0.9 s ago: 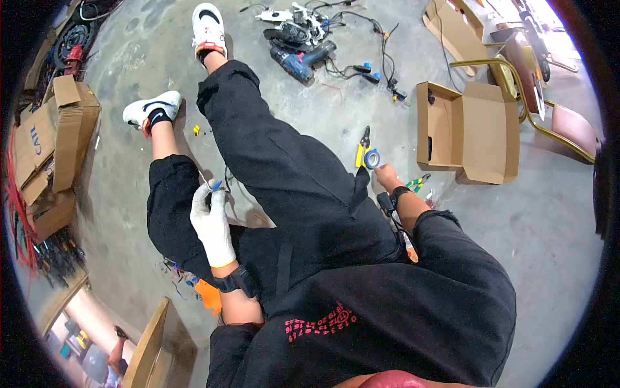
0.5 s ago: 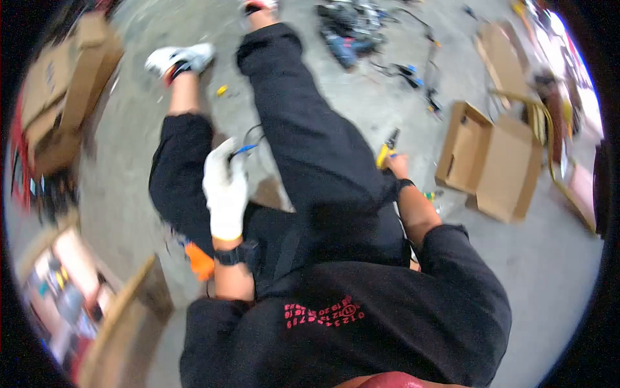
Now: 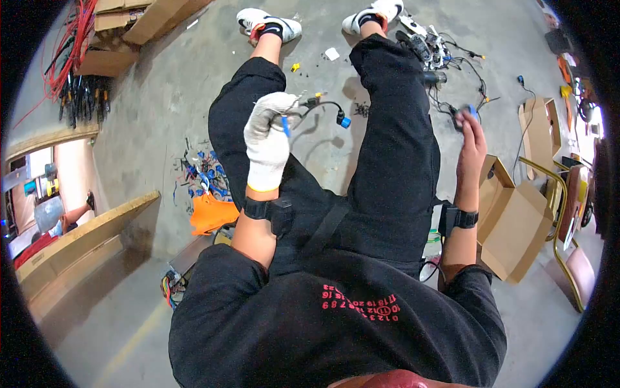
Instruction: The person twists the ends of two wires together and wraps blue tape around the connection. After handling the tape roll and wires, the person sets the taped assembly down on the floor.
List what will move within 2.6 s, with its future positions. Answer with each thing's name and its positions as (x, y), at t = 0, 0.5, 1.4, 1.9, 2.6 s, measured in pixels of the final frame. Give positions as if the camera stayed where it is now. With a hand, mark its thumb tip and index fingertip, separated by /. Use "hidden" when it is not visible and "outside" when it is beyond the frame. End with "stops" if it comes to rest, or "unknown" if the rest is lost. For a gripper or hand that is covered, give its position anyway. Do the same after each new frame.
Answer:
blue tape roll: (467, 115) (328, 103) (344, 87) (344, 85) (325, 100)
black wire assembly with blue connectors: (310, 106) (317, 141) (322, 120) (323, 128) (313, 124)
left hand: (289, 112)/(290, 104) (296, 115)/(305, 114) (316, 108)/(334, 106) (326, 116)/(329, 90) (316, 101)/(292, 73)
right hand: (466, 123)/(462, 113) (329, 124)/(320, 112) (340, 105)/(336, 98) (342, 102)/(336, 90) (329, 119)/(333, 79)

